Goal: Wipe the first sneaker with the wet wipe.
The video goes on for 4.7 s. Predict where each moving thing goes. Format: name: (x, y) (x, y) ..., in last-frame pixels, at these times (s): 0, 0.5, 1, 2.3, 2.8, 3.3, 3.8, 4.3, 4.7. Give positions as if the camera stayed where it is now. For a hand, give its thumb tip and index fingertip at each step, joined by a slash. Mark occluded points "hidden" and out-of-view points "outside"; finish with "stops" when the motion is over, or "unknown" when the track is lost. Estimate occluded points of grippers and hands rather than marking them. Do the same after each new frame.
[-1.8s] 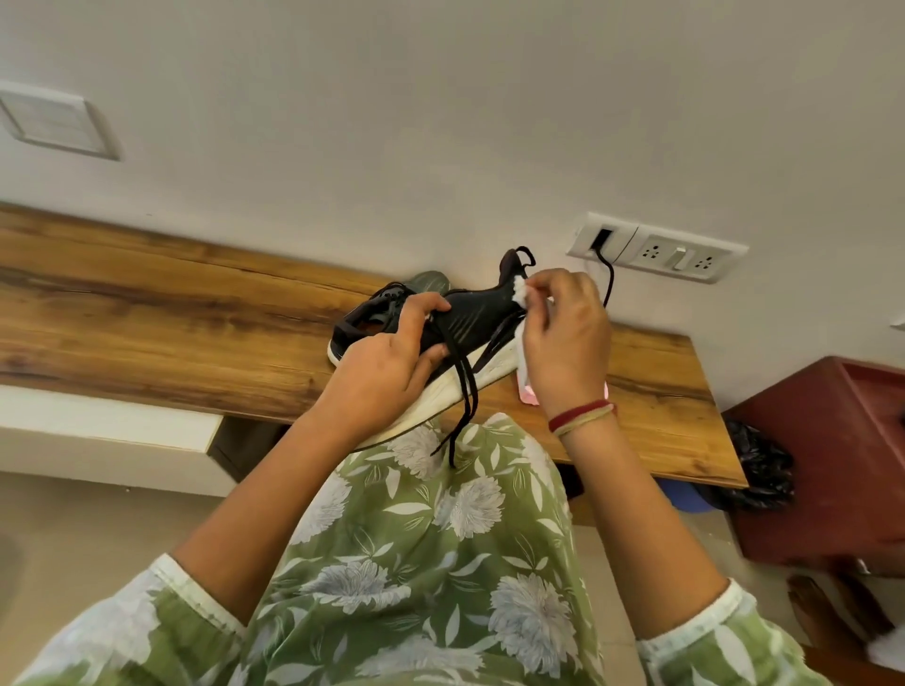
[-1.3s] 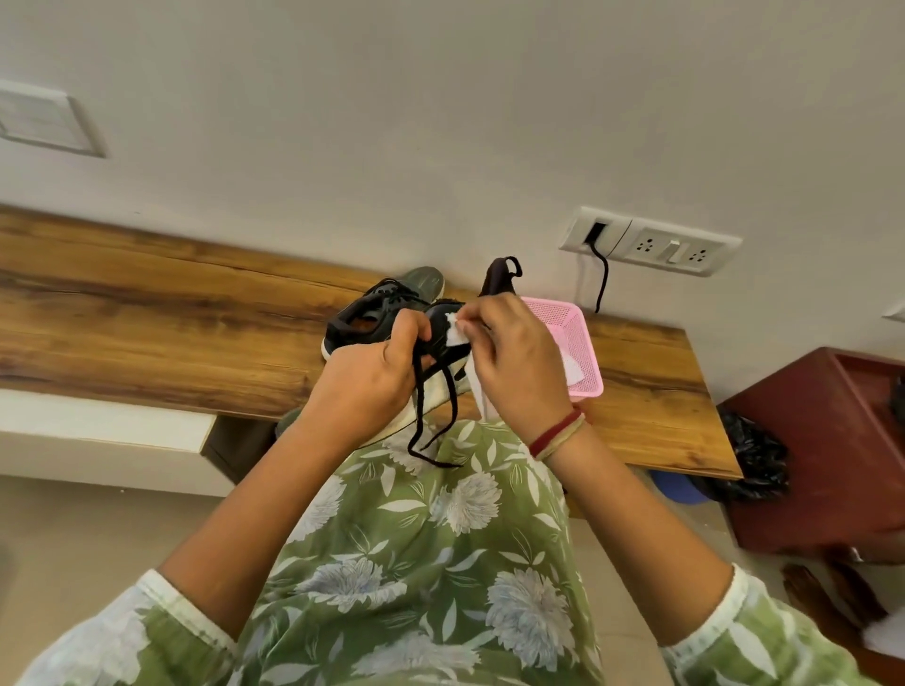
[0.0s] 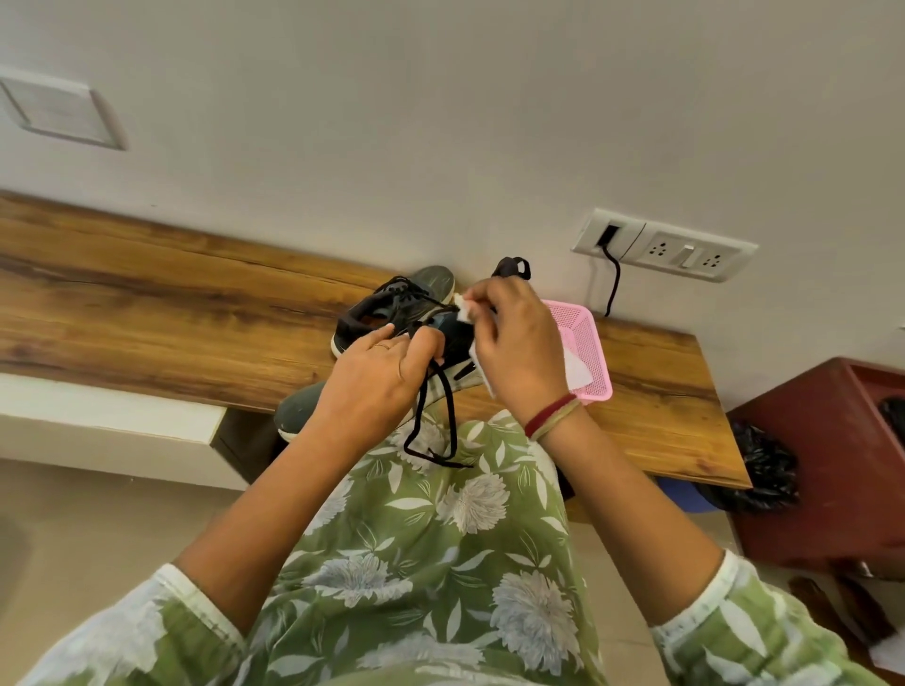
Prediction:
black sneaker with white sole: (431, 356) (433, 362) (433, 361) (424, 348) (419, 343) (410, 349) (415, 339) stops
white wet wipe: (468, 318) (513, 321) (476, 341) (452, 327) (474, 305) (468, 318) (566, 322) (528, 294) (504, 276)
left hand: (414, 352)/(430, 345) (407, 352)/(424, 356) (406, 346)/(420, 348) (414, 340)/(411, 301) (414, 342)/(410, 304) (408, 342)/(407, 306) (397, 328)/(401, 314) (403, 320)/(365, 345) (408, 326)/(371, 355)
right hand: (471, 297)/(468, 294) (511, 281)/(504, 279) (474, 313)/(473, 310) (456, 311)/(455, 313) (483, 287)/(480, 287) (471, 299)/(468, 300) (560, 290)/(544, 289) (517, 259)/(509, 237) (507, 258)/(502, 255)

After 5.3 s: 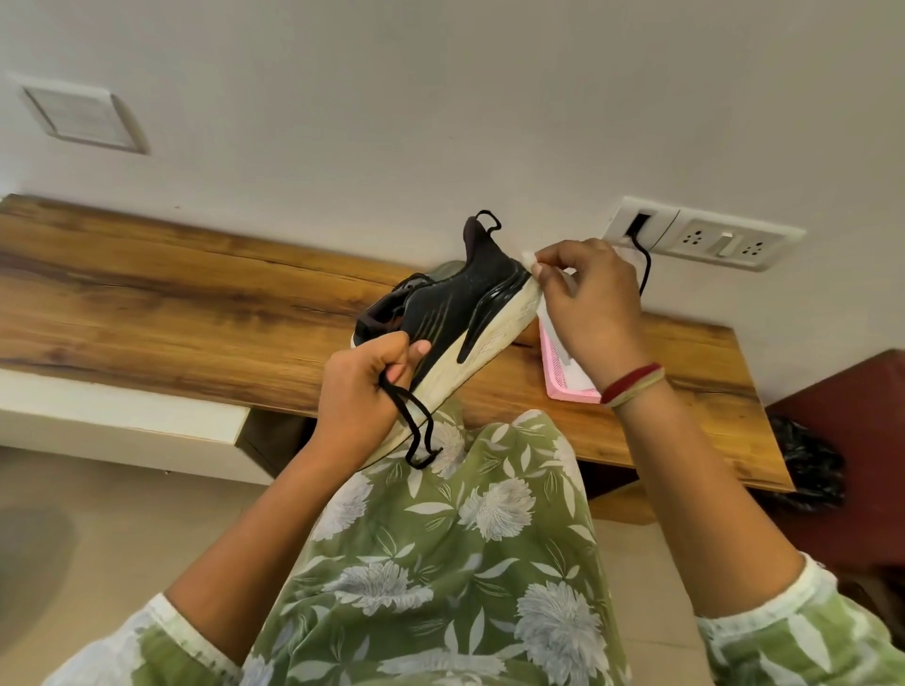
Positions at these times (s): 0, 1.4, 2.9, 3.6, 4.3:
black sneaker with white sole: (438, 342) (428, 350) (444, 374) (460, 346) (500, 356)
white wet wipe: (539, 280) (461, 321) (564, 303) (532, 270) (620, 269)
left hand: (425, 346)/(387, 382) (420, 342)/(382, 377) (429, 367)/(383, 386) (446, 346)/(420, 324) (523, 358)/(500, 305)
right hand: (543, 258)/(535, 255) (476, 320)/(478, 318) (518, 266)/(511, 270) (516, 219)/(517, 209) (614, 212)/(609, 225)

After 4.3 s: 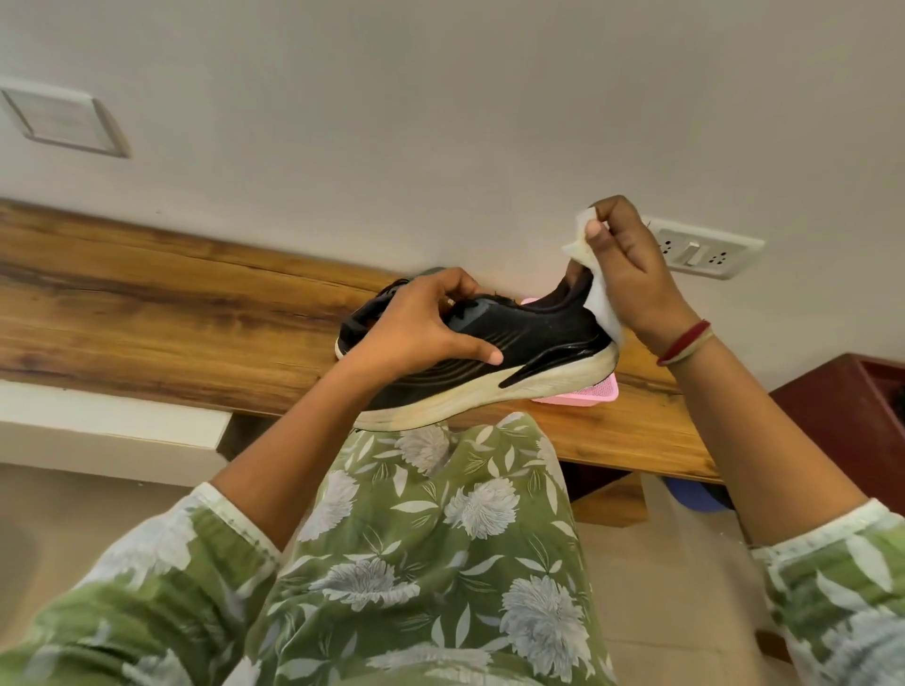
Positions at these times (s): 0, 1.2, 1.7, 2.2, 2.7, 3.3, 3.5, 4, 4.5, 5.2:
black sneaker with white sole: (484, 354) (498, 340) (481, 344) (473, 327) (486, 348) (464, 360) (456, 361) (448, 374) (460, 377) (464, 378)
white wet wipe: (594, 272) (542, 299) (534, 319) (496, 311) (495, 314) (521, 334) (504, 337) (484, 377) (479, 311) (493, 335)
left hand: (505, 356)/(483, 306) (547, 358)/(518, 325) (501, 267)/(476, 305) (492, 231)/(493, 263) (462, 253)/(479, 265) (417, 298)/(429, 303) (400, 299)/(417, 306) (442, 342)/(400, 298) (475, 355)/(428, 302) (474, 345)/(442, 316)
right hand: (588, 218)/(583, 231) (540, 266)/(544, 264) (525, 288)/(521, 278) (524, 310)/(512, 304) (517, 311)/(502, 307) (527, 330)/(522, 313) (507, 326)/(506, 307) (499, 340)/(501, 321) (493, 322)/(483, 301) (504, 364)/(493, 336)

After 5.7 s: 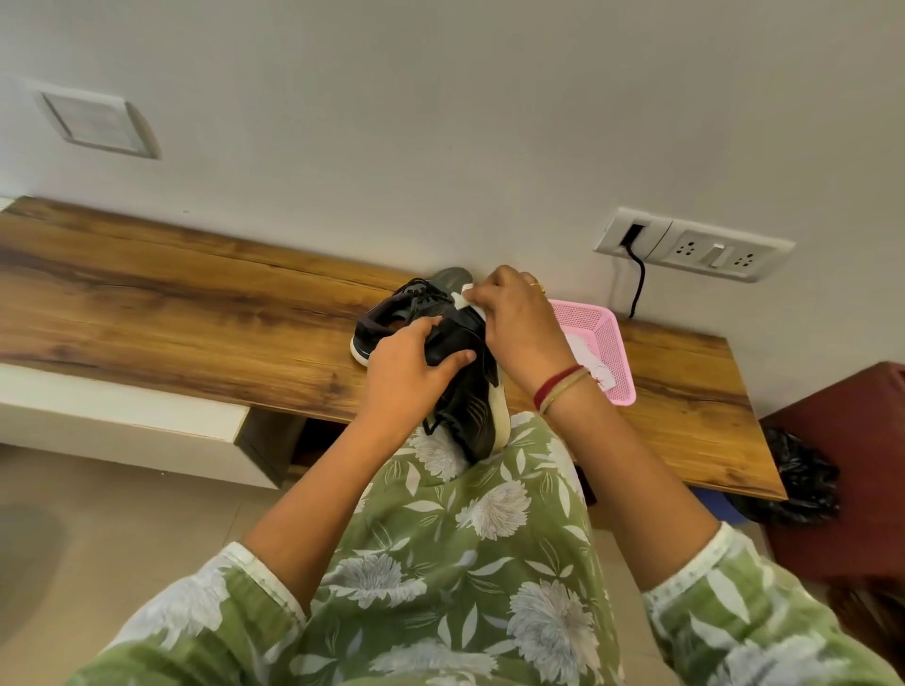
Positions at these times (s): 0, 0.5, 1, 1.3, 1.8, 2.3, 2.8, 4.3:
black sneaker with white sole: (468, 382) (462, 376) (459, 387) (449, 379) (442, 382) (446, 381) (438, 381) (436, 387)
white wet wipe: (464, 298) (493, 397) (453, 304) (467, 368) (452, 318) (450, 323) stops
left hand: (475, 348)/(446, 319) (454, 338)/(431, 320) (452, 344)/(429, 325) (430, 339)/(413, 330) (429, 340)/(411, 333) (424, 340)/(408, 337) (420, 344)/(405, 340) (415, 354)/(404, 348)
right hand: (485, 301)/(467, 287) (511, 403)/(493, 381) (491, 330)/(467, 302) (498, 386)/(474, 364) (467, 335)/(448, 318) (465, 310)/(448, 292) (475, 356)/(454, 331) (472, 357)/(451, 335)

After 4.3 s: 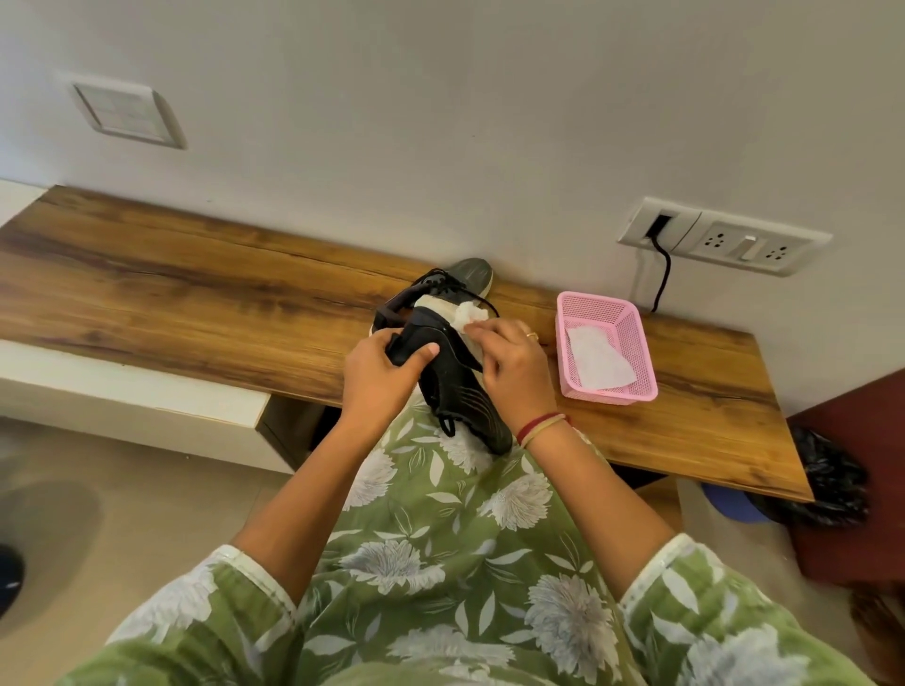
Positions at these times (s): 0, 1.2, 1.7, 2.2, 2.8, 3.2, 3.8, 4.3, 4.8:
white wet wipe: (468, 318) (556, 311) (481, 367) (450, 367) (570, 382) (558, 405) (513, 387) (504, 362) (470, 364)
left hand: (435, 344)/(425, 338) (402, 377)/(396, 377) (428, 397)/(375, 367) (424, 397)/(373, 363) (427, 410)/(376, 361) (424, 390)/(402, 328) (425, 421)/(431, 360) (428, 423)/(432, 368) (423, 428)/(431, 379)
right hand: (492, 349)/(471, 326) (582, 300)/(575, 280) (490, 372)/(481, 359) (452, 367)/(439, 353) (584, 360)/(573, 347) (573, 386)/(562, 374) (528, 373)/(508, 367) (513, 369)/(505, 362) (476, 378)/(462, 368)

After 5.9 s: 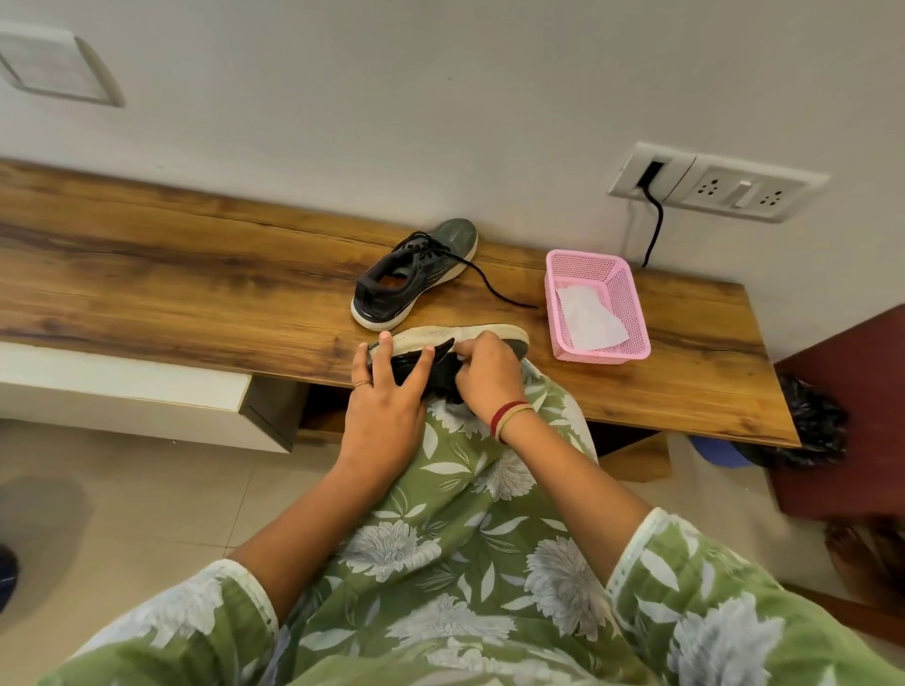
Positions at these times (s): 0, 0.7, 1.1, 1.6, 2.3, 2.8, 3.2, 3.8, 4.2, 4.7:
white wet wipe: (458, 345) (470, 319) (414, 337) (460, 324) (496, 336) (419, 326) (460, 325) (498, 337) (500, 317) (442, 330)
left hand: (414, 407)/(417, 355) (398, 420)/(418, 357) (393, 419)/(413, 360) (392, 399)/(420, 340) (390, 396)/(423, 333) stops
right hand: (472, 360)/(454, 349) (487, 336)/(472, 329) (436, 341)/(417, 337) (461, 335)/(454, 346) (494, 316)/(485, 314) (434, 334)/(421, 330) (467, 328)/(455, 326) (512, 313)/(509, 306) (515, 331)/(503, 316) (462, 343)/(444, 333)

